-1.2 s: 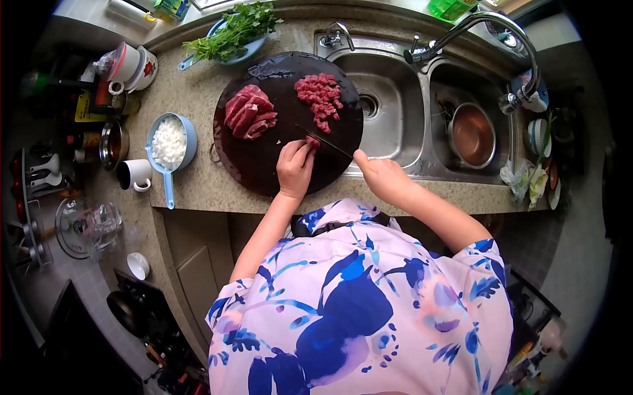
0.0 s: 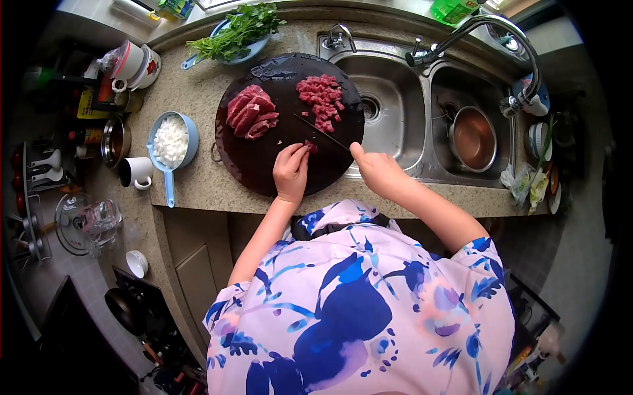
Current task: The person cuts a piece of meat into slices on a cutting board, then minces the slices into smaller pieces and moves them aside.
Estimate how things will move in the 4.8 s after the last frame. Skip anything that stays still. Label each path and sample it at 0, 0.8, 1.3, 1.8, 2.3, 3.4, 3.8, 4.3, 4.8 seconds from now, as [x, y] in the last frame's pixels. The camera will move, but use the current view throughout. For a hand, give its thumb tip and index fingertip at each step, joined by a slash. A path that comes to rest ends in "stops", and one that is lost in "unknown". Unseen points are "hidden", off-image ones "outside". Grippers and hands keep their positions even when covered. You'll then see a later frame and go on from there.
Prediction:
kitchen knife: [330, 137] [302, 144] [333, 128] [328, 164] [325, 153] [336, 134] [337, 136] [339, 137] [329, 147]
long slice of red meat: hidden hidden hidden hidden hidden [249, 115] [235, 125] [312, 155] [307, 156]
left hand: [305, 154]/[306, 148] [306, 155]/[308, 151] [306, 155]/[307, 151] [300, 159]/[302, 154] [300, 157]/[301, 153] [250, 123]/[243, 115] [233, 114]/[226, 113] [312, 164]/[311, 149] [298, 169]/[300, 158]
right hand: [366, 165]/[361, 153] [339, 170]/[337, 163] [364, 165]/[360, 153] [361, 192]/[357, 182] [358, 182]/[353, 171] [363, 162]/[365, 154] [361, 164]/[364, 154] [363, 165]/[365, 155] [366, 166]/[365, 158]

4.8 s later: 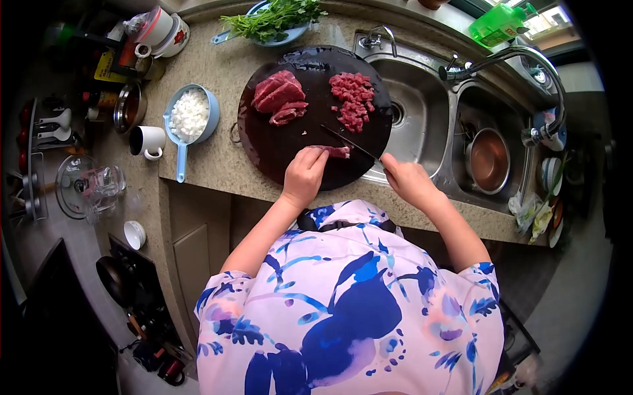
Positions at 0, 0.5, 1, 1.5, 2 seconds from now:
kitchen knife: [355, 146] [347, 156] [344, 158] [342, 156] [328, 152]
right hand: [388, 171]/[389, 163] [388, 166]/[381, 159] [384, 165]/[380, 158] [384, 163]/[380, 157] [368, 161]/[362, 152]

